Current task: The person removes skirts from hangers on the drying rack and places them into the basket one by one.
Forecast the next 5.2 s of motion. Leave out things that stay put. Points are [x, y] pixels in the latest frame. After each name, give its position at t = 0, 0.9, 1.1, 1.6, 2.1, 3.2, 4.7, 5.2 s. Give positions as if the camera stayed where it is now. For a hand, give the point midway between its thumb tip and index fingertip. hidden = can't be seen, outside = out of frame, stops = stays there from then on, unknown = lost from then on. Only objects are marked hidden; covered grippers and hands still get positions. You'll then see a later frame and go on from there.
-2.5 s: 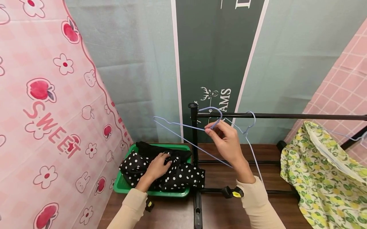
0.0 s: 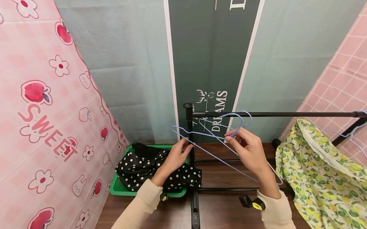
blue wire hanger: [226, 148] [239, 150] [243, 150] [249, 152] [255, 153] [239, 143] stops
right hand: [231, 139] [246, 142] [248, 143] [256, 146] [261, 146] [243, 135] stops

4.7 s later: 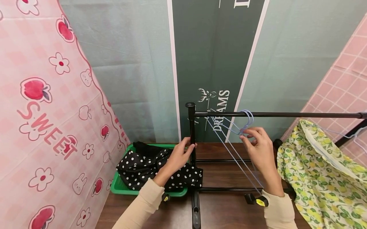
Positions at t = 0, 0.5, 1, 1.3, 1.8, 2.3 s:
right hand: [247, 135] [247, 137] [248, 140] [249, 143] [264, 147] [283, 146]

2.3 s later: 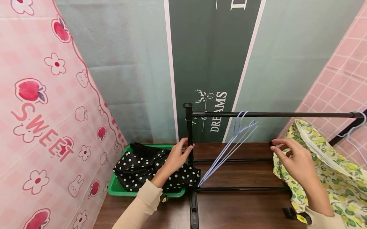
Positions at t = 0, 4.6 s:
blue wire hanger: [345, 141] [336, 142]
right hand: [279, 146] [346, 139]

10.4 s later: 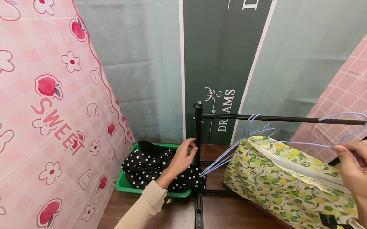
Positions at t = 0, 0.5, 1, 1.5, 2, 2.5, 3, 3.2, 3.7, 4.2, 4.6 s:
blue wire hanger: [331, 151] [319, 147] [318, 148] [307, 146] [298, 144] [288, 141] [278, 138] [274, 137] [263, 134] [252, 130] [244, 129]
lemon print skirt: [292, 184] [285, 182] [290, 182] [287, 181] [283, 180] [274, 179] [264, 176] [260, 175] [251, 171] [242, 168] [233, 168]
left hand: [201, 144] [200, 143] [211, 144] [215, 144] [217, 144] [221, 144] [214, 139] [211, 138] [203, 135] [195, 132] [189, 130]
right hand: [347, 147] [333, 140] [334, 142] [320, 138] [310, 137] [299, 136] [287, 133] [282, 133] [270, 132] [260, 128] [253, 125]

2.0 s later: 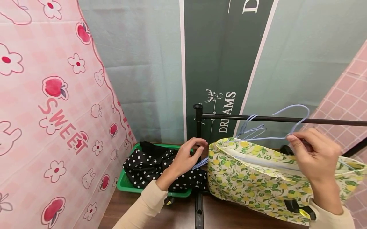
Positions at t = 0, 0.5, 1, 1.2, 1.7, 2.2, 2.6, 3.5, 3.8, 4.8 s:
blue wire hanger: [287, 143] [277, 141] [268, 138] [264, 138] [253, 135] [242, 132] [235, 131] [219, 126] [216, 125] [203, 127]
lemon print skirt: [274, 179] [265, 179] [256, 176] [252, 175] [243, 172] [234, 169] [226, 170] [210, 165] [207, 165] [195, 167]
left hand: [210, 146] [213, 146] [207, 142] [203, 141] [195, 138] [187, 135] [181, 133] [166, 126] [163, 125] [151, 123]
right hand: [297, 136] [287, 135] [275, 133] [271, 133] [260, 132] [249, 129] [243, 127] [226, 123] [223, 123] [210, 125]

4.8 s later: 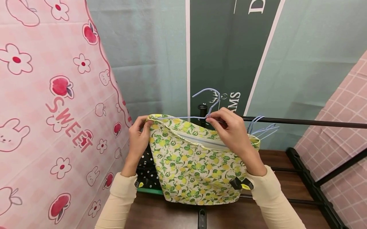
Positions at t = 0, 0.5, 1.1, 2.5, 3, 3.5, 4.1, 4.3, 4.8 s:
blue wire hanger: [205, 123] [196, 120] [185, 121] [170, 121] [169, 120] [167, 120] [162, 118] [159, 118] [153, 117]
lemon print skirt: [198, 162] [190, 159] [179, 158] [163, 158] [161, 157] [158, 157] [156, 153] [153, 153] [146, 152]
left hand: [154, 120] [147, 119] [135, 117] [114, 114] [111, 113] [106, 111] [102, 110] [98, 109] [89, 109]
right hand: [212, 121] [202, 118] [190, 118] [175, 121] [174, 120] [173, 119] [167, 115] [164, 117] [157, 115]

